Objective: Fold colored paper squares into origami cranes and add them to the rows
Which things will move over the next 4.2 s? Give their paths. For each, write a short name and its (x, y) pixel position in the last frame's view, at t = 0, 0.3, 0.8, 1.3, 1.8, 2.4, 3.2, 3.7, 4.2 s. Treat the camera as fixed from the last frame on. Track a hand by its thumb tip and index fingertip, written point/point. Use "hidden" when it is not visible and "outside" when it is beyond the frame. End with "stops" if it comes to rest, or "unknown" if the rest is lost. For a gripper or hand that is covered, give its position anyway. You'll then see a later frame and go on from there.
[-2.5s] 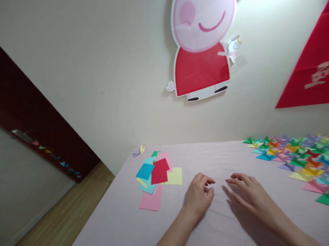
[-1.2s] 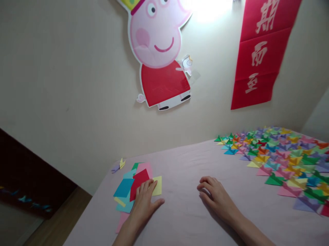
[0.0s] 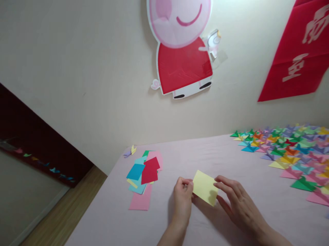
pale yellow paper square: (205, 187) (207, 192) (205, 188) (205, 188) (204, 187) (206, 186) (208, 190) (206, 190) (206, 196)
left hand: (194, 181)/(191, 185) (196, 205)/(201, 191) (201, 215)/(207, 194) (201, 211)/(207, 193) (206, 211)/(208, 192) (210, 211)/(208, 193) (202, 210)/(199, 195) (198, 213)/(196, 195) (208, 223)/(199, 186)
right hand: (220, 193)/(211, 186) (217, 198)/(216, 204) (210, 184)/(209, 184) (210, 182)/(208, 185) (209, 183)/(208, 186) (209, 187)/(207, 186) (225, 188)/(218, 183) (217, 188)/(212, 182) (207, 191)/(207, 195)

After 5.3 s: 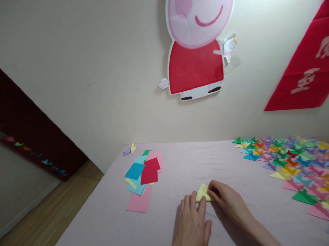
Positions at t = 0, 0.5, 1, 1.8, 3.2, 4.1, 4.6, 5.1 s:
left hand: (211, 221)/(204, 198) (212, 218)/(206, 196) (214, 221)/(209, 197) (209, 220)/(201, 202) (208, 219)/(200, 203) (199, 201)/(198, 193) (188, 205)/(193, 187) (196, 209)/(199, 188)
right hand: (209, 190)/(209, 195) (210, 189)/(210, 192) (210, 188)/(210, 191) (209, 188)/(207, 191) (217, 197)/(210, 181) (215, 198)/(209, 186) (218, 198)/(209, 186) (215, 201)/(207, 191)

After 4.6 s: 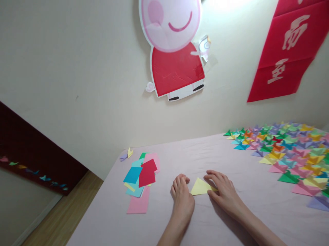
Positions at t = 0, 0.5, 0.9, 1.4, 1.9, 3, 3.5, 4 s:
pale yellow paper square: (201, 187) (200, 190) (203, 192) (205, 194) (202, 190) (201, 186) stops
left hand: (185, 200)/(189, 183) (193, 203)/(194, 183) (199, 207)/(205, 189) (208, 217)/(203, 196) (205, 220)/(198, 191) (214, 225)/(205, 193) (216, 226)/(204, 193) (219, 225)/(205, 192)
right hand: (212, 190)/(204, 180) (209, 193)/(202, 185) (212, 194)/(206, 195) (216, 198)/(205, 194) (205, 185)/(207, 190) (203, 180)/(203, 183) stops

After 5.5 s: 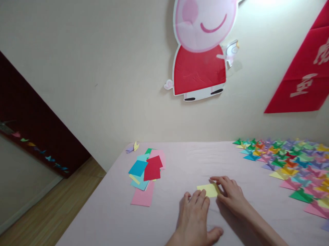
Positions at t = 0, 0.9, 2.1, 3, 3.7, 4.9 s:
pale yellow paper square: (208, 191) (211, 189) (211, 196) (203, 194) (200, 194) (200, 195)
left hand: (226, 233)/(211, 199) (201, 198)/(206, 188) (201, 192)/(208, 194) (201, 208)/(202, 191) (218, 236)/(204, 199) (217, 231)/(205, 205)
right hand: (222, 195)/(210, 181) (218, 193)/(210, 183) (221, 197)/(210, 191) (204, 186)/(206, 191) (203, 186)/(204, 191) (203, 186)/(203, 189)

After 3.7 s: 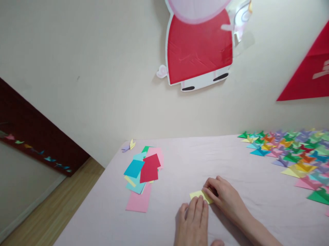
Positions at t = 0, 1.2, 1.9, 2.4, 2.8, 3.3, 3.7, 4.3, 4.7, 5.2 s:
pale yellow paper square: (202, 196) (202, 198) (204, 196) (207, 198) (204, 197) (202, 198) (202, 198) (208, 204) stops
left hand: (223, 243)/(207, 202) (222, 241)/(208, 209) (222, 244)/(210, 209) (209, 218)/(208, 213) (201, 202)/(199, 194) (193, 209)/(195, 195) (187, 214)/(190, 192) (194, 211)/(201, 204) (199, 210)/(203, 196) (199, 210)/(202, 197)
right hand: (205, 187)/(207, 193) (206, 188)/(205, 191) (211, 200)/(202, 188) (218, 199)/(206, 189) (211, 201)/(204, 192) (212, 201)/(204, 191) (216, 206)/(204, 190) (222, 215)/(208, 198) (218, 208)/(208, 193) (217, 210)/(207, 195)

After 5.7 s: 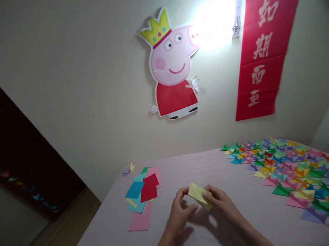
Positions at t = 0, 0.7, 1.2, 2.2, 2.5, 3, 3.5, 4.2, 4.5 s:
pale yellow paper square: (200, 195) (194, 188) (193, 188) (193, 190) (193, 185) (195, 196) (196, 190) stops
right hand: (201, 194)/(204, 201) (201, 187)/(200, 179) (201, 188)/(198, 188) (200, 189)/(196, 187) (200, 188)/(197, 191) (200, 191)/(198, 194) (201, 186)/(199, 189) stops

